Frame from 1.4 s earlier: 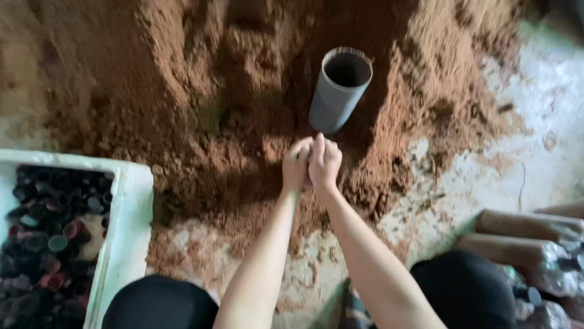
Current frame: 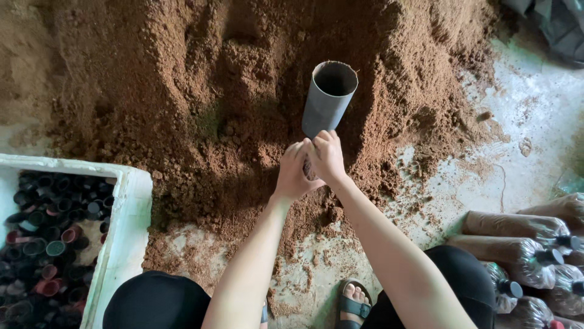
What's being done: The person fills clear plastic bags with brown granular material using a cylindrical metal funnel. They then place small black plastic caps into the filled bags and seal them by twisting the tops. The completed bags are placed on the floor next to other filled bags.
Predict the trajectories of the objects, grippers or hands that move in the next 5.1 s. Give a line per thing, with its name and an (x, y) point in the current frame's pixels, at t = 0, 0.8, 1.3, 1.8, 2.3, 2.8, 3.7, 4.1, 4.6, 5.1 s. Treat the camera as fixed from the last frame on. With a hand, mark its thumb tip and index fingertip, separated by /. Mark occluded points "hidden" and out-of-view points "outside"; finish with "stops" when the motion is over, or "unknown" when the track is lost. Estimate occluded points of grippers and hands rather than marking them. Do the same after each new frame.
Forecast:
clear plastic bag filled with brown granules: (309, 171) (314, 175) (315, 169) (315, 179) (321, 182) (313, 175) (302, 176) stops
left hand: (324, 181)/(313, 146) (323, 165)/(321, 154) (321, 159)/(321, 152) (319, 166)/(321, 158) (326, 168)/(323, 164) (322, 191)/(311, 140) (291, 158)/(286, 159) (128, 197)/(128, 186) (90, 288)/(88, 283) (86, 295)/(85, 284)
right hand: (305, 141)/(316, 152) (308, 151)/(314, 159) (312, 144)/(317, 151) (311, 150)/(316, 158) (311, 165)/(319, 148) (316, 152)/(318, 153) (302, 143)/(309, 137) (175, 183)/(184, 177) (105, 250)/(112, 243) (100, 275)/(87, 265)

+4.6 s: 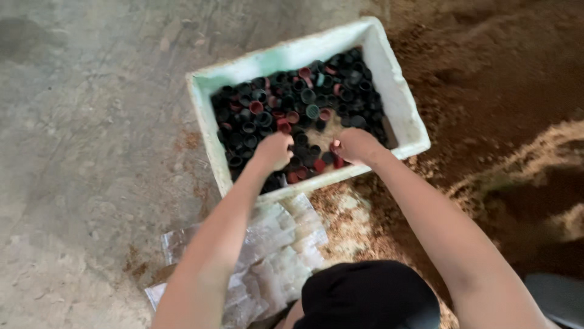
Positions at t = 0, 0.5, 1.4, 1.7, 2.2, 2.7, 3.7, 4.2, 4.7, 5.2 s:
black plastic neck ring: hidden hidden hidden (282, 146) (286, 138) (290, 129) (303, 124) (386, 137) (546, 243) outside
black plastic cap: hidden hidden hidden hidden hidden hidden (315, 114) (419, 145) outside outside
left hand: (292, 152)/(291, 145) (281, 150)/(287, 142) (284, 157)/(279, 154) (284, 154)/(288, 138) (295, 135)/(291, 134) (298, 128)/(289, 127) (300, 119)/(298, 116) (390, 138)/(384, 129) (551, 254)/(557, 239) outside
right hand: (336, 153)/(340, 152) (300, 151)/(301, 134) (302, 161)/(302, 156) (301, 147)/(293, 143) (303, 141)/(304, 146) (302, 134)/(298, 126) (311, 120)/(316, 114) (404, 151)/(412, 136) (577, 280)/(580, 266) outside

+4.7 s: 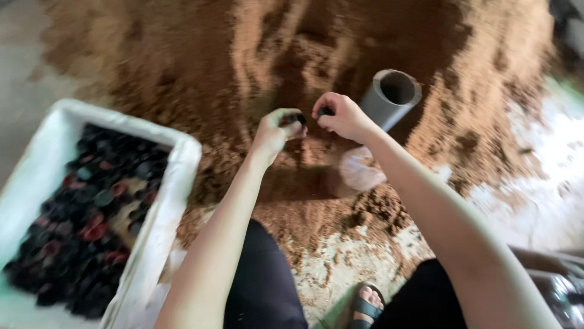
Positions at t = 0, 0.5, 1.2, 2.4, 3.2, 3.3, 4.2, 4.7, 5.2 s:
clear plastic bag filled with brown granules: (358, 171) (358, 171) (366, 175) (364, 177) (369, 179) (371, 179) (367, 178) stops
black plastic neck ring: (296, 119) (360, 137) (366, 143) (373, 157) (366, 152) (366, 152) (354, 158) (366, 159) (363, 156)
black plastic cap: (326, 111) (404, 167) hidden hidden (376, 167) (378, 167) (375, 170) (369, 175) (370, 173)
left hand: (302, 122)/(299, 110) (362, 142)/(365, 127) (367, 143)/(361, 124) (374, 165)/(376, 149) (373, 159)/(375, 147) (375, 159)/(375, 147) (369, 159)/(365, 158) (378, 162)/(373, 161) (374, 159)/(368, 156)
right hand: (322, 123)/(316, 114) (394, 176)/(395, 142) (356, 169)/(362, 156) (359, 166)/(361, 159) (362, 167)/(367, 158) (364, 163)/(368, 165) (366, 169)/(387, 145) (363, 169)/(367, 167) (359, 164)/(364, 165)

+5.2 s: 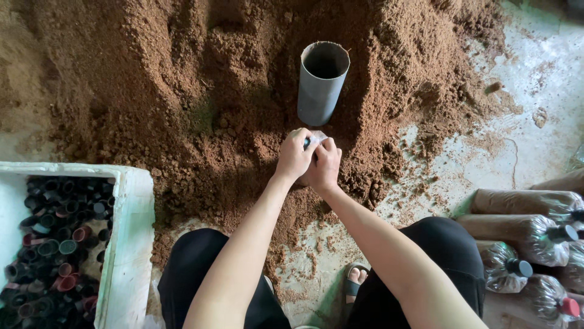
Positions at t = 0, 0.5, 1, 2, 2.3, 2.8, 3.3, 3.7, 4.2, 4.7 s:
black plastic neck ring: (307, 143) (307, 139) (308, 137) (307, 142) (309, 145) (311, 144) (315, 147) (318, 151) (315, 154) (313, 152)
left hand: (318, 142)/(312, 141) (316, 143)/(311, 126) (317, 141)/(309, 129) (316, 149)/(308, 135) (317, 153)/(308, 140) (316, 148)/(307, 141) (315, 141)/(309, 143) (321, 136)/(310, 141) (315, 151)/(312, 146) (313, 142)/(310, 135)
right hand: (306, 151)/(311, 151) (310, 148)/(310, 153) (310, 153)/(319, 143) (311, 152)/(308, 145) (312, 153)/(318, 143) (303, 157)/(309, 138) (304, 155)/(308, 139) (310, 158)/(323, 155) stops

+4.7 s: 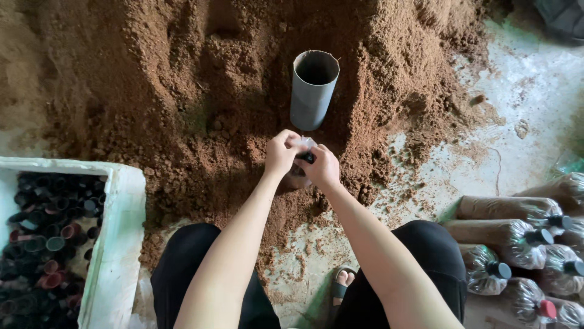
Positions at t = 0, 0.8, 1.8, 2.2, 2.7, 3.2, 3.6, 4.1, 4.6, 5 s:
black plastic cap: hidden hidden (331, 152) (306, 147) (302, 152) (296, 156) (299, 156) (298, 159) (304, 156) (305, 154)
left hand: (304, 146)/(301, 138) (299, 160)/(295, 158) (306, 163)/(303, 147) (309, 164)/(303, 148) (309, 164)/(303, 147) (308, 167)/(303, 147) (307, 167)/(290, 141) (306, 171)/(302, 147) (314, 160)/(304, 148) (307, 163)/(305, 146)
right hand: (296, 164)/(309, 160) (302, 151)/(308, 153) (335, 123)/(327, 140) (297, 155)/(298, 140) (296, 158)/(300, 145) (300, 159)/(300, 154) (301, 159)/(301, 155) (299, 160)/(304, 154) (312, 161)/(311, 153) (302, 158)/(307, 153)

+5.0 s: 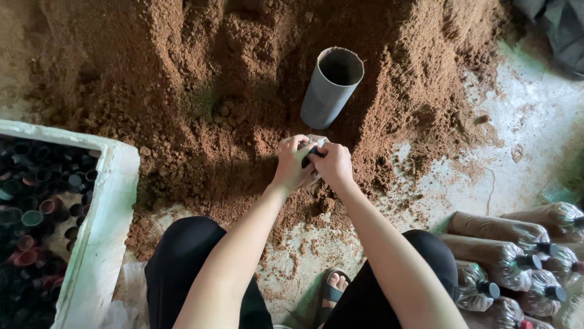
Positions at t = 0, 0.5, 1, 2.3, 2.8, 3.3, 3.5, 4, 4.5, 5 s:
clear plastic bag filled with brown granules: (311, 163) (314, 164) (315, 162) (428, 164) (579, 193) outside (561, 205) (553, 212) (556, 214) (547, 211)
black plastic cap: (314, 154) (317, 151) (319, 151) (440, 156) outside outside (583, 207) (575, 214) (581, 216) (574, 213)
left hand: (314, 163)/(315, 146) (317, 161)/(313, 145) (311, 163)/(315, 143) (394, 134)/(372, 126) (558, 176)/(513, 166) (570, 198)/(550, 190) (546, 204)/(527, 195) (547, 214)/(508, 194) (533, 208)/(513, 201) (394, 138)/(379, 150)
right hand: (310, 158)/(316, 153) (315, 161)/(318, 144) (312, 158)/(320, 148) (405, 134)/(403, 136) (579, 175)/(552, 179) (580, 197)/(565, 194) (557, 199)/(548, 211) (554, 212)/(535, 224) (567, 219)/(560, 234) (425, 148)/(427, 145)

